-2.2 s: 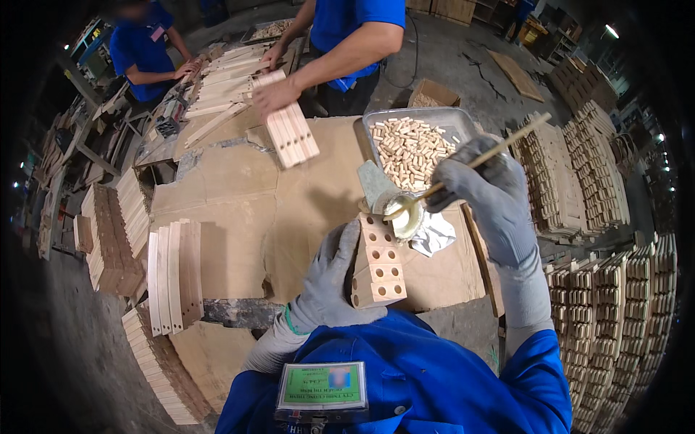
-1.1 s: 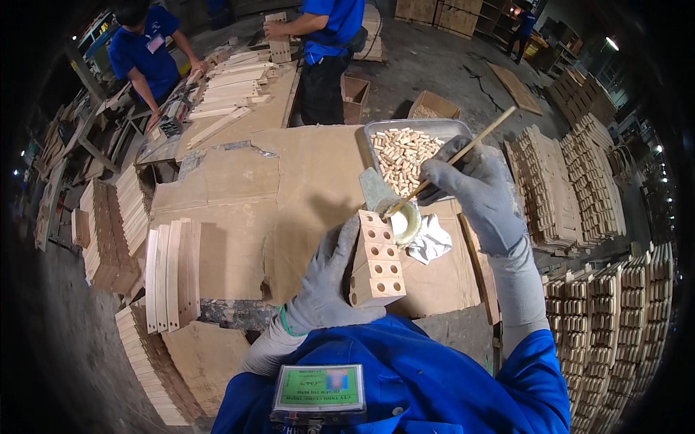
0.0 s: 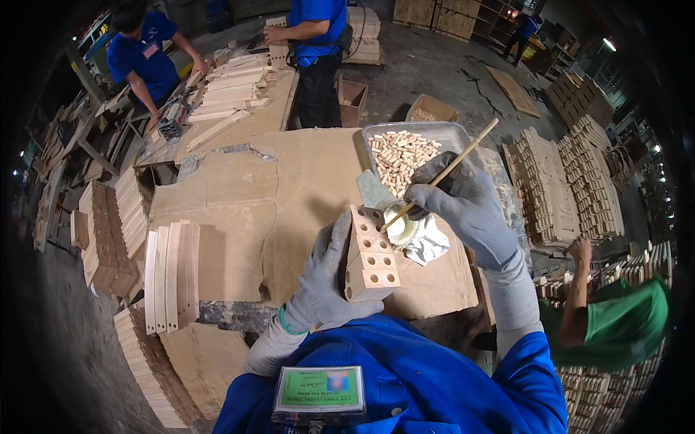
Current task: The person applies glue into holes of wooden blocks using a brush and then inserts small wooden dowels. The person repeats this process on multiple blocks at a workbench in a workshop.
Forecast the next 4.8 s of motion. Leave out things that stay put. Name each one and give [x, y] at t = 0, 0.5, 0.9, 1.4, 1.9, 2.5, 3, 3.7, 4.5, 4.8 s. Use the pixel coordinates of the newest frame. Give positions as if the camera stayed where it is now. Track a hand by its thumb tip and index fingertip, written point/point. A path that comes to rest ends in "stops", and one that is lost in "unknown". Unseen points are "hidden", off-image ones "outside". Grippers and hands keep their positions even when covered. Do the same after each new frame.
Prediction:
bundle of drilled wooden slats: [370, 255] [370, 255] [375, 260] [375, 262] [336, 254] [347, 255] [367, 259] [366, 258] [358, 252] [358, 252]
thin wooden glue brush: [440, 176] [451, 168] [435, 176] [435, 168] [443, 235] [430, 235] [449, 187] [444, 179] [437, 183] [427, 186]
left hand: [380, 297]/[345, 212] [380, 298]/[344, 214] [384, 305]/[352, 217] [380, 308]/[350, 223] [357, 295]/[308, 213] [371, 294]/[320, 219] [378, 297]/[343, 222] [379, 299]/[339, 224] [374, 292]/[332, 218] [375, 292]/[332, 218]
right hand: [415, 189]/[415, 179] [429, 171]/[427, 169] [411, 185]/[408, 173] [407, 183]/[411, 175] [426, 236]/[427, 231] [434, 233]/[435, 231] [427, 190]/[424, 188] [420, 186]/[420, 183] [415, 187]/[411, 187] [397, 204]/[400, 198]

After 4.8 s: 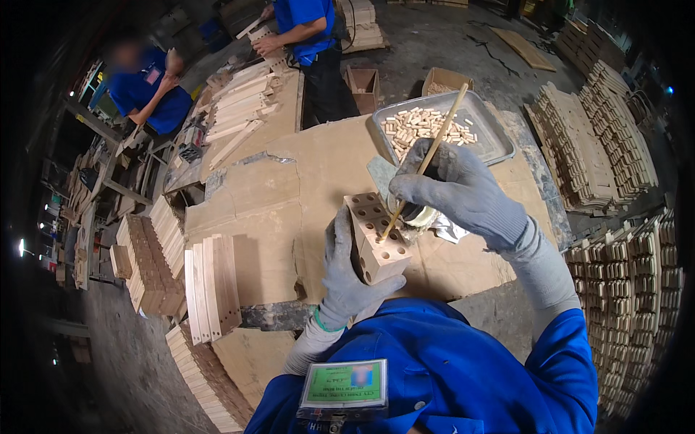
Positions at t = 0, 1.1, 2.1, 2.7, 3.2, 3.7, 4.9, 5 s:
bundle of drilled wooden slats: [376, 240] [371, 241] [349, 241] [353, 242] [363, 245] [365, 244] [346, 243] [346, 242]
thin wooden glue brush: [425, 163] [417, 166] [472, 209] [468, 229] [442, 169] [441, 173] [446, 244] [447, 243]
left hand: [399, 278]/[344, 210] [395, 275]/[341, 209] [379, 267]/[317, 207] [379, 270]/[316, 210] [394, 281]/[335, 216] [396, 279]/[334, 215] [376, 273]/[311, 214] [376, 274]/[312, 214]
right hand: [394, 186]/[400, 180] [396, 200]/[392, 182] [452, 211]/[456, 202] [459, 222]/[461, 220] [419, 176]/[423, 177] [419, 204]/[407, 186] [433, 245]/[436, 230] [435, 245]/[440, 231]

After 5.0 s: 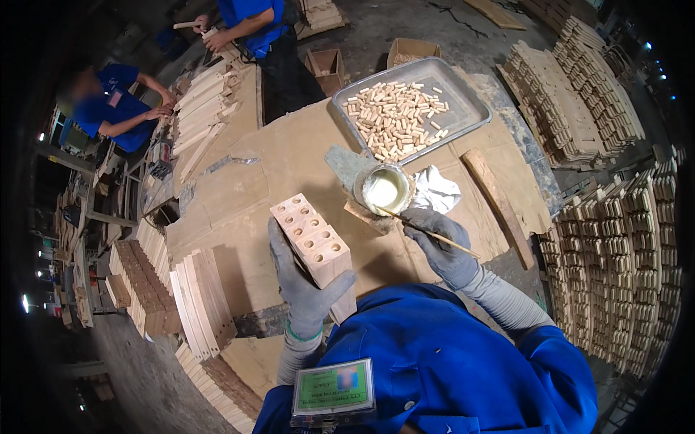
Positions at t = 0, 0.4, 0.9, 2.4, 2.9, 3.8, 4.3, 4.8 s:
bundle of drilled wooden slats: [314, 245] [331, 246] [325, 250] [342, 252] [338, 254] [335, 258] [330, 255] [327, 250]
thin wooden glue brush: [425, 230] [439, 160] [435, 209] [395, 159] [383, 123] [343, 138] [362, 123] [356, 143]
left hand: [351, 273]/[274, 221] [366, 277]/[292, 220] [365, 279]/[291, 221] [378, 281]/[305, 223] [376, 281]/[303, 226] [372, 280]/[298, 230] stops
right hand: [411, 233]/[415, 217] [436, 154]/[433, 152] [419, 210]/[421, 199] [366, 195]/[371, 180] [353, 146]/[359, 144] [324, 163]/[331, 156] [333, 154]/[342, 143] [336, 183]/[328, 165]

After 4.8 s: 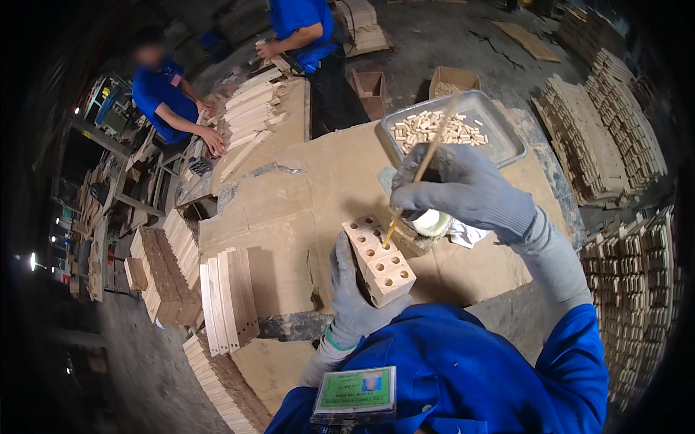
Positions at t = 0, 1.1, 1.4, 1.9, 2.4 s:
bundle of drilled wooden slats: [378, 260] [317, 186] [324, 172] [317, 168] [317, 168]
thin wooden glue brush: [422, 168] [528, 155] [531, 156] [547, 157] [568, 187]
left hand: [407, 293]/[344, 239] [328, 161]/[293, 153] [342, 149]/[317, 137] [354, 222]/[336, 205] [336, 328]/[313, 331]
right hand: [404, 200]/[394, 184] [532, 150]/[529, 144] [535, 151]/[533, 145] [552, 155]/[545, 147] [567, 186]/[557, 184]

